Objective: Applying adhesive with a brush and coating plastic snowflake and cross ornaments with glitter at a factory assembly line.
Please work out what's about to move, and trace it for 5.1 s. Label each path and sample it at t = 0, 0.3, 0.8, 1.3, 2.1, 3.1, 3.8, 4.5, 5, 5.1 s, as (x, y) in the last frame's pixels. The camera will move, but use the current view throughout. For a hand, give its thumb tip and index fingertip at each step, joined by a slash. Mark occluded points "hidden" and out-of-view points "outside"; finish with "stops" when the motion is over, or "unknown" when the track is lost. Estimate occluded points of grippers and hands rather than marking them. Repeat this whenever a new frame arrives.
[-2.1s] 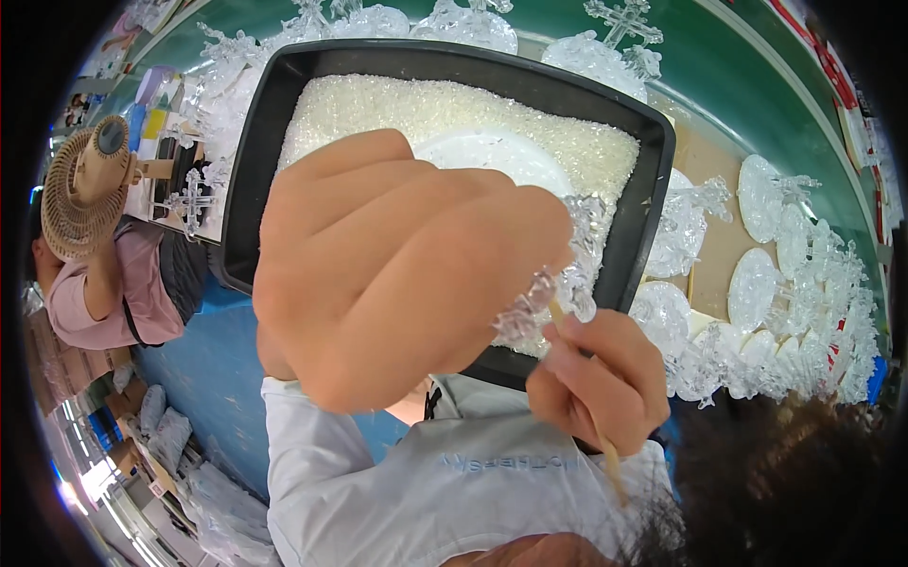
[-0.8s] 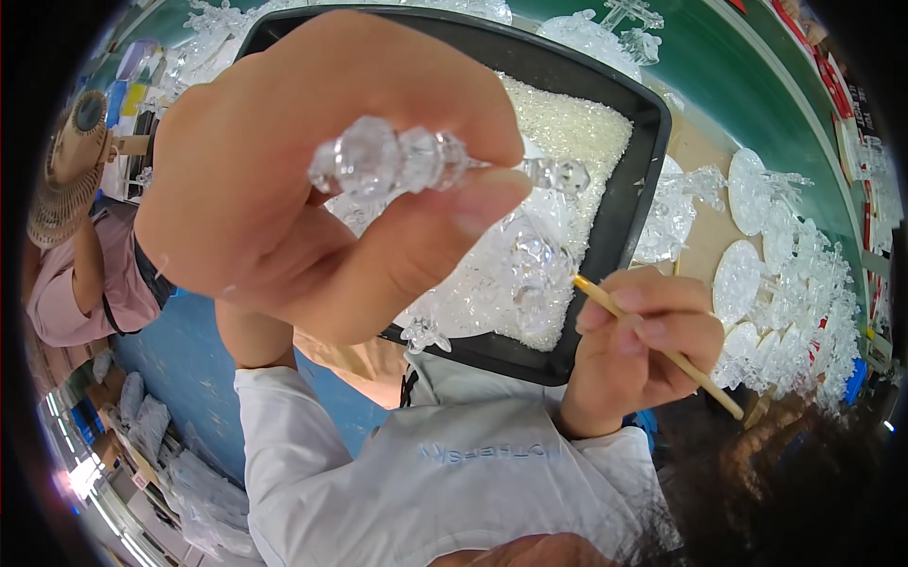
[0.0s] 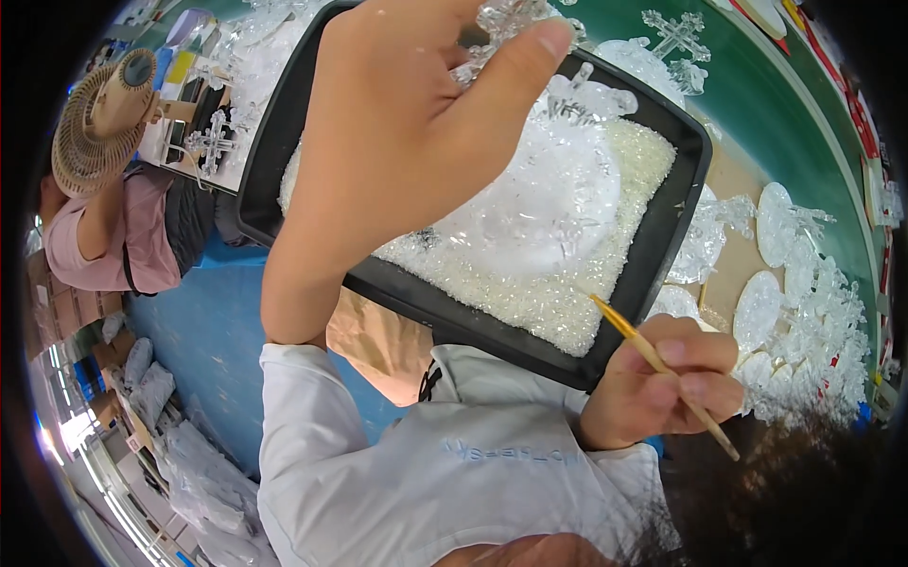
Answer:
wooden brush with gold ferrule: (664, 374) (608, 365) (586, 357) (557, 336) (671, 473) (664, 473) (674, 356) (616, 331) (630, 338) (634, 338)
clear cross ornament on round base: (536, 170) (538, 176) (555, 170) (576, 173) (741, 57) (825, 187) stops
clear cross ornament on round base: (705, 232) (705, 232) (705, 232) (705, 232) (705, 232) (828, 236) (573, 177) (614, 183) (621, 191) (620, 192)
left hand: outside (536, 27)/(527, 14) (543, 20)/(544, 9) (551, 33)/(558, 13) (769, 30)/(770, 19) (822, 132)/(817, 107) (567, 70)/(564, 52) (605, 125)/(584, 66) (590, 133)/(568, 70) (588, 127)/(566, 69)
right hand: (654, 386)/(688, 377) (579, 367)/(614, 362) (558, 342)/(584, 342) (538, 320)/(542, 303) (647, 493)/(686, 434) (637, 462)/(717, 436) (662, 347)/(688, 341) (581, 332)/(616, 334) (576, 344)/(627, 340) (590, 350)/(636, 351)

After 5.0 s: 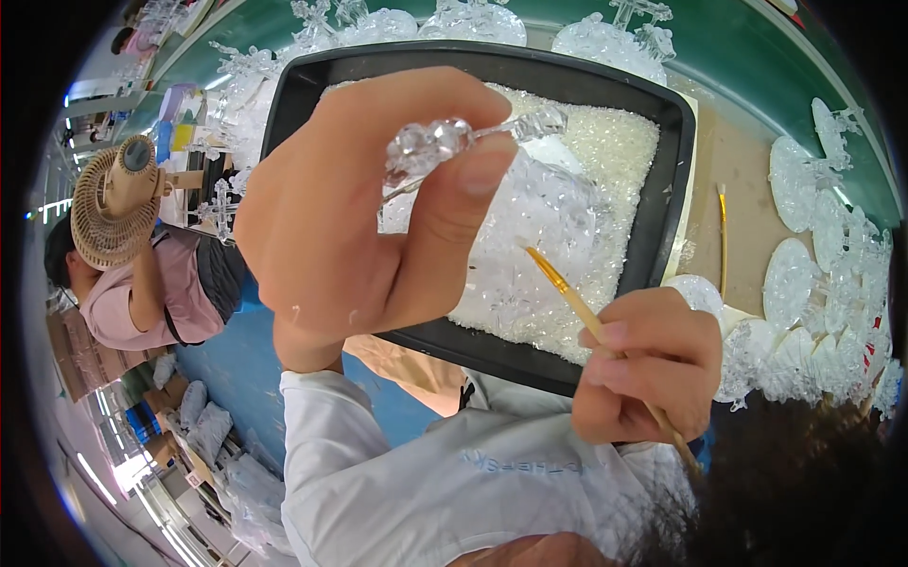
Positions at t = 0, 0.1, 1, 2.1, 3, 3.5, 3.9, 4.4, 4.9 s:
wooden brush with gold ferrule: (613, 353) (617, 352) (616, 358) (569, 381) (652, 506) (701, 491) (705, 505) (731, 422) (612, 372)
clear cross ornament on round base: (518, 220) (519, 221) (518, 242) (441, 202) (731, 6) (794, 99) stops
clear cross ornament on round base: (695, 298) (695, 298) (695, 298) (695, 298) (695, 298) (695, 298) (713, 320) (605, 222) (536, 202)
left hand: (493, 157)/(453, 97) (491, 151)/(452, 96) (509, 171)/(469, 115) (437, 35)/(439, 20) unknown
right hand: (562, 362)/(602, 359) (576, 367)/(612, 369) (588, 352)/(601, 361) (548, 389)/(561, 402) (630, 512)/(645, 528) (684, 507)/(698, 510) (681, 538)/(703, 531) (707, 407)/(731, 404) (556, 380)/(594, 353)

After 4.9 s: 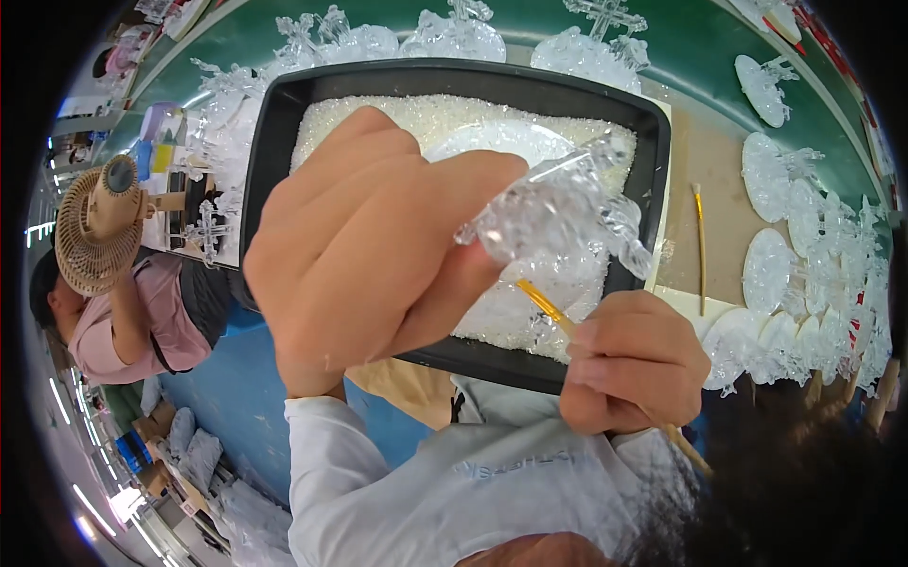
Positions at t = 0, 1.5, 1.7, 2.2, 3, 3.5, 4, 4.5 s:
wooden brush with gold ferrule: (610, 371) (622, 371) (628, 376) (619, 341) (616, 346) (616, 339) (630, 357) (633, 374)
clear cross ornament on round base: (532, 220) (535, 234) (533, 232) (532, 240) (529, 242) (535, 247) (540, 241) (529, 240)
left hand: (482, 199)/(456, 169) (493, 218)/(450, 174) (491, 214)/(452, 168) (496, 220)/(456, 183) (511, 224)/(470, 184) (496, 211)/(457, 180) (489, 205)/(453, 170) (494, 219)/(445, 181)
right hand: (558, 384)/(591, 355) (595, 364)/(610, 360) (590, 366)/(607, 365) (588, 323)/(598, 331) (585, 315)/(590, 317) (594, 320)/(596, 318) (592, 338)/(602, 335) (598, 349)/(606, 342)

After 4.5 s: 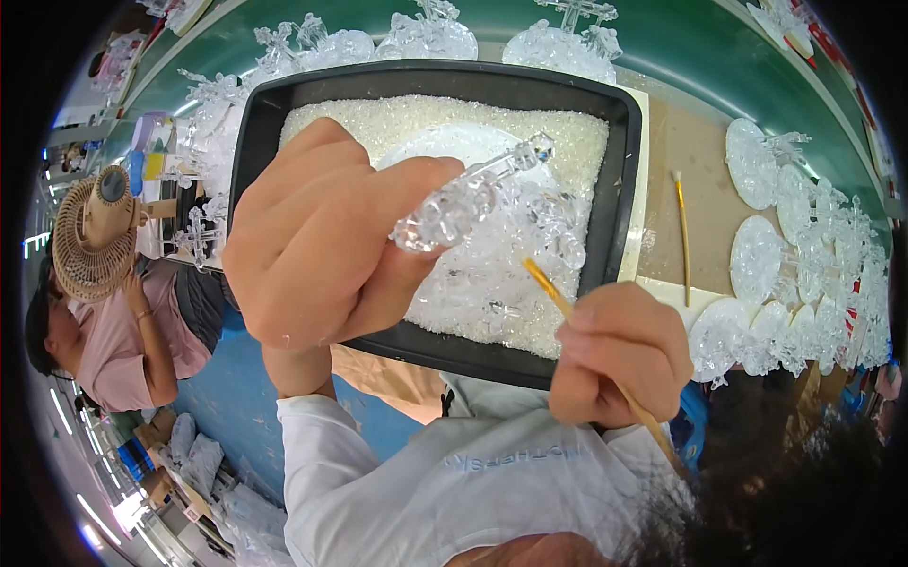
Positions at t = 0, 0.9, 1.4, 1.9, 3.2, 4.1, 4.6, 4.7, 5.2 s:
wooden brush with gold ferrule: (603, 361) (605, 363) (606, 370) (608, 366) (629, 370) (616, 376) (620, 372) (620, 370) (613, 375)
clear cross ornament on round base: (485, 227) (481, 223) (472, 218) (479, 217) (454, 219) (443, 211) (428, 214) stops
left hand: (440, 206)/(397, 173) (434, 199)/(395, 159) (439, 196)/(411, 154) (401, 177)/(385, 148) (293, 211)/(306, 136) (285, 167)/(295, 179) (256, 172)/(277, 146) (256, 170)/(273, 150) (264, 189)/(275, 205)
right hand: (566, 336)/(574, 328) (569, 343)/(575, 336) (564, 350)/(575, 347) (571, 352)/(579, 354) (581, 396)/(609, 381) (565, 378)/(587, 367) (566, 365)/(586, 362) (573, 363)/(596, 365) (573, 376)/(597, 372)

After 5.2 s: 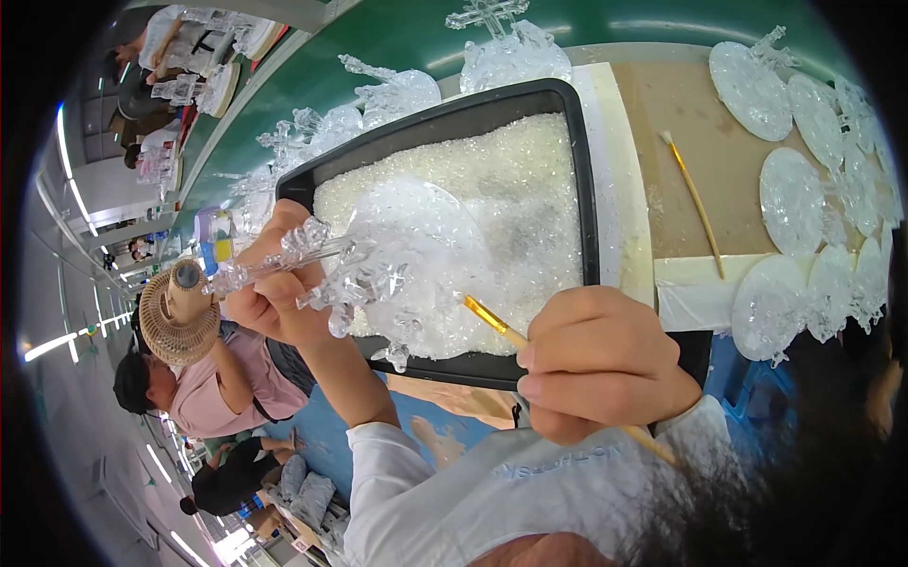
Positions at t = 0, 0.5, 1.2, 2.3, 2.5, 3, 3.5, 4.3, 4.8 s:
wooden brush with gold ferrule: (567, 378) (563, 388) (567, 397) (592, 338) (588, 338) (544, 380) (526, 379) (552, 369) (555, 368)
clear cross ornament on round base: (397, 266) (389, 282) (396, 296) (383, 247) (381, 253) (384, 249) (387, 249) (383, 247) (391, 244)
left hand: (260, 286)/(291, 283) (267, 326)/(296, 267) (270, 350)/(309, 284) (346, 221)/(321, 225) (336, 236)/(324, 221) (334, 209)/(328, 230) (338, 206)/(328, 213) (310, 206)/(324, 228) (313, 207)/(319, 211)
right hand: (527, 382)/(539, 377) (529, 393)/(542, 393) (517, 406)/(537, 413) (567, 406)/(599, 359) (566, 396)/(602, 359) (520, 397)/(530, 398) (499, 394)/(508, 381) (518, 364)/(532, 359) (515, 350)/(520, 349)

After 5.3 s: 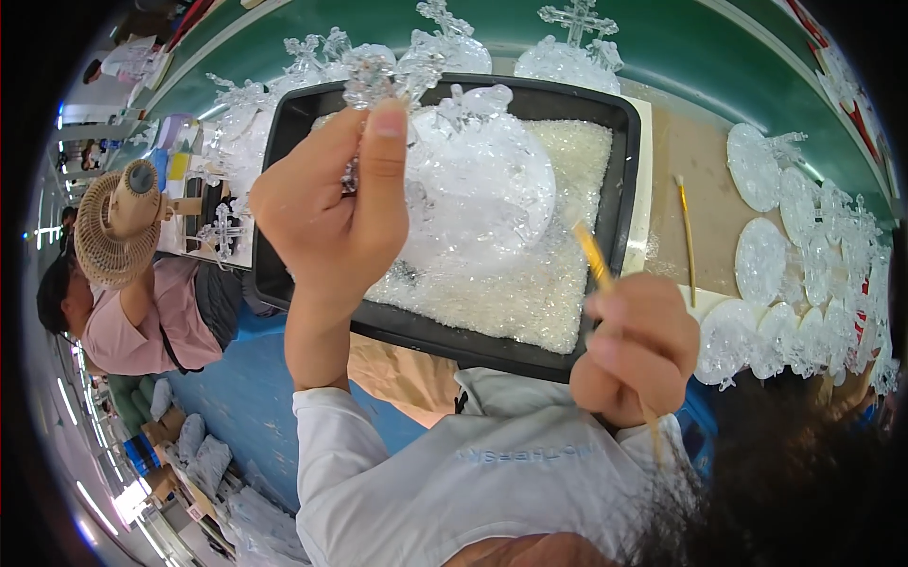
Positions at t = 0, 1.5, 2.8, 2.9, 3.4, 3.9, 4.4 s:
wooden brush with gold ferrule: (624, 340) (558, 332) (573, 352) (570, 344) (561, 337) (551, 338) (546, 342)
clear cross ornament on round base: (461, 177) (512, 182) (494, 187) (492, 190) (478, 188) stops
left hand: (390, 103)/(380, 141) (426, 227)/(433, 223) (429, 147)/(422, 133) (422, 139)/(418, 124) (397, 134)/(405, 126) stops
right hand: (590, 335)/(599, 340) (540, 337)/(557, 335) (556, 359)/(574, 358) (557, 348)/(570, 348) (540, 348)/(563, 342) (518, 360)/(551, 340) (517, 350)/(543, 342)

